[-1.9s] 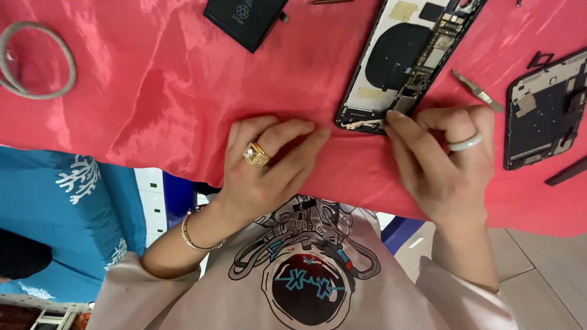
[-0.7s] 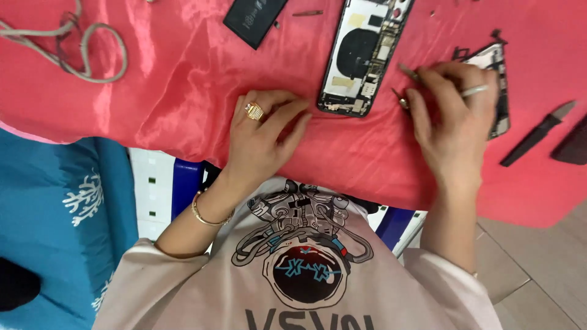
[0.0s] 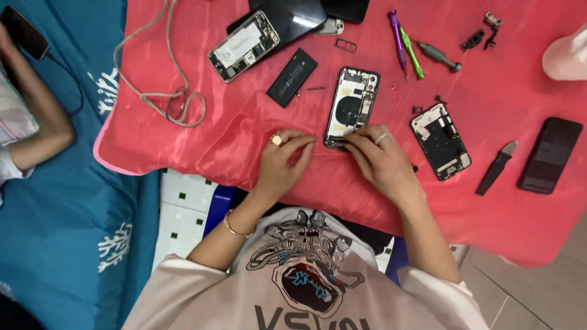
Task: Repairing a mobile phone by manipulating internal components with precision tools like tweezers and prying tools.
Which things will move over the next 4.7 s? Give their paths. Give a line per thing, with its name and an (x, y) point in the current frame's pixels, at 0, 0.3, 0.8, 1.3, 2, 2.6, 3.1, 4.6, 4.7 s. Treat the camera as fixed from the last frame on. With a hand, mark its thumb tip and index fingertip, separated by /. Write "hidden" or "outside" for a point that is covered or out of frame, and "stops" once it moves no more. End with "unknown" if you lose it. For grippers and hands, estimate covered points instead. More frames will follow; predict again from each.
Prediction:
metal tweezers: (350, 139) (348, 137) (342, 137) (345, 138) (369, 149) (369, 163) (369, 168) (374, 140) (377, 139)
small thin metal bracket: (337, 140) (337, 140) (335, 140) (334, 140) (351, 147) (347, 159) (346, 163) (336, 141) (337, 141)
left hand: (310, 145)/(314, 139) (311, 142)/(314, 137) (310, 142)/(314, 135) (310, 141)/(316, 135) (343, 145)/(348, 141) (342, 156)/(351, 152) (342, 161)/(350, 156) (333, 137)/(329, 134) (331, 137)/(327, 137)
right hand: (349, 144)/(346, 138) (345, 142)/(342, 139) (340, 139)/(337, 138) (342, 138)/(340, 136) (370, 145)/(368, 144) (373, 154)/(371, 158) (370, 160)/(368, 162) (372, 135)/(372, 135) (373, 135)/(373, 135)

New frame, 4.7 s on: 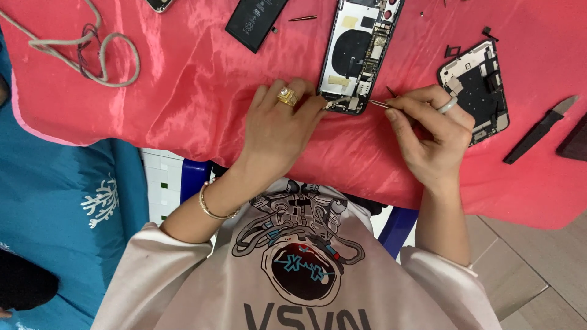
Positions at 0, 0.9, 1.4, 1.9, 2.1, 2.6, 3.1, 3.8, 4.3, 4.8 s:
metal tweezers: (392, 109) (405, 116) (418, 119) (420, 122) (420, 123) (419, 125) (386, 141) (373, 132) (366, 131) (361, 129)
small thin metal bracket: (336, 103) hidden hidden hidden hidden hidden hidden (329, 147) (322, 151) hidden
left hand: (326, 105)/(321, 104) (322, 91)/(353, 81) (337, 91)/(336, 94) (338, 100)/(334, 93) (336, 101)/(337, 78) (332, 92)/(329, 89) (335, 146)/(343, 139) (338, 129)/(343, 116) (334, 133)/(339, 120) (330, 130)/(334, 118)
right hand: (387, 104)/(387, 104) (400, 109)/(400, 109) (409, 112)/(412, 109) (411, 113)/(413, 112) (411, 115)/(411, 112) (409, 118)/(412, 114) (374, 137)/(375, 135) (370, 132)/(369, 128) (362, 129)/(365, 127) (358, 128)/(361, 126)

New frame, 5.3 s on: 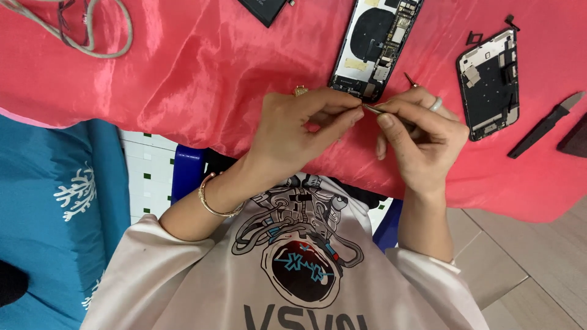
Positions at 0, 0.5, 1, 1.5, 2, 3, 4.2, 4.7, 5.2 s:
metal tweezers: (386, 115) (385, 113) (386, 123) (390, 138) (439, 65) stops
small thin metal bracket: hidden hidden hidden hidden (329, 141) (346, 104) (347, 88) (347, 89) (351, 90)
left hand: (354, 112)/(357, 103) (352, 108)/(355, 99) (353, 114)/(356, 104) (364, 129)/(365, 121) (340, 116)/(334, 114) (349, 105)/(347, 99) (332, 88)/(340, 78) (333, 84)/(342, 76) (330, 80)/(328, 70)
right hand: (379, 114)/(381, 112) (371, 112)/(376, 108) (376, 120)/(382, 119) (385, 133)/(390, 131) (441, 65)/(441, 56) (369, 100)/(367, 110) (369, 82)/(362, 89) (365, 79)/(364, 89) (440, 66)/(445, 56)

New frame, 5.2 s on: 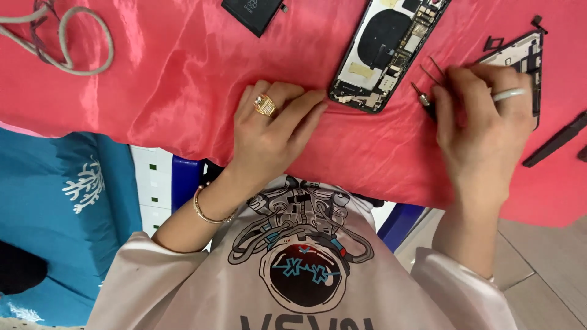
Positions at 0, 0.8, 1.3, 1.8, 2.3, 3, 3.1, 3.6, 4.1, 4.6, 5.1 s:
open phone chassis: (390, 40) (390, 40) (390, 40) (390, 40) (390, 40) (390, 40) (390, 40) (390, 40) (390, 40) (381, 47) (442, 85)
metal tweezers: (441, 79) (398, 91) (359, 93) (348, 91) (348, 91) (351, 94) (351, 94) (370, 110) hidden hidden hidden
small thin metal bracket: (351, 95) (351, 95) (351, 95) (351, 95) (351, 95) (351, 95) (351, 95) (348, 102) (323, 98) (290, 92) (269, 97)
left hand: (323, 99)/(320, 90) (311, 105)/(311, 99) (312, 102)/(310, 96) (308, 100)/(306, 93) (309, 101)/(306, 95) (310, 103)/(308, 96) (312, 101)/(309, 97) (336, 112)/(328, 97) (280, 100)/(281, 96) (259, 123)/(263, 102) (285, 70)/(339, 26)
right hand: (447, 79)/(454, 70) (388, 95)/(396, 86) (359, 93)/(359, 80) (348, 91)/(349, 79) (347, 90)/(348, 82) (348, 97)/(350, 86) (347, 97)/(348, 87) (362, 108)/(366, 95) (427, 78)/(454, 67) (389, 69)/(353, 43) (395, 113)/(443, 56)

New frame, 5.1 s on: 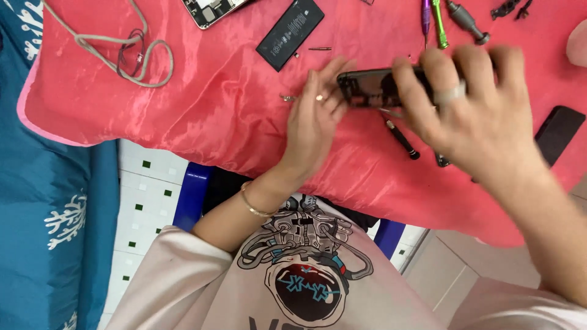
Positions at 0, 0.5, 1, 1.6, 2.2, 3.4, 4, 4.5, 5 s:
open phone chassis: (408, 87) (407, 98) (409, 76) (358, 75) stops
left hand: (310, 74)/(341, 56) (327, 36)/(377, 17) (227, 67)/(275, 40) (194, 82)/(235, 59) (198, 82)/(236, 60) (230, 75)/(270, 62) (232, 78)/(269, 64) (232, 82)/(270, 67) (315, 94)/(367, 92)
right hand: (383, 93)/(407, 57) (403, 123)/(396, 118) (416, 63)/(422, 46) (338, 76)/(336, 58) (345, 99)/(348, 94) (346, 111)/(342, 103) (344, 114)/(340, 109) (341, 119)/(343, 106) (349, 148)/(350, 142)

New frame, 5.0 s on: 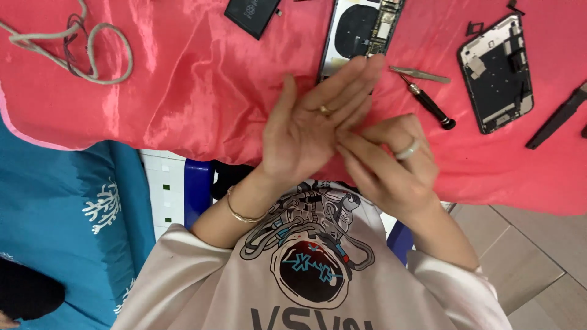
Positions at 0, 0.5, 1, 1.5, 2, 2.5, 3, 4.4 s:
metal tweezers: (420, 74) (420, 74) (420, 74) (420, 74) (414, 74) (400, 115) (383, 161) (371, 160)
left hand: (292, 76)/(363, 64) (314, 93)/(382, 72) (336, 159)/(346, 149) (347, 153)/(355, 147) (327, 135)/(335, 135) (326, 141)/(335, 144) (351, 151)/(362, 152) (349, 155)/(354, 150)
right hand: (341, 143)/(343, 135) (328, 138)/(335, 135) (338, 155)/(345, 160) (362, 152)/(359, 161) (430, 67)/(434, 57) (436, 110)/(428, 108) (396, 165)/(398, 163) (385, 169)/(388, 164)

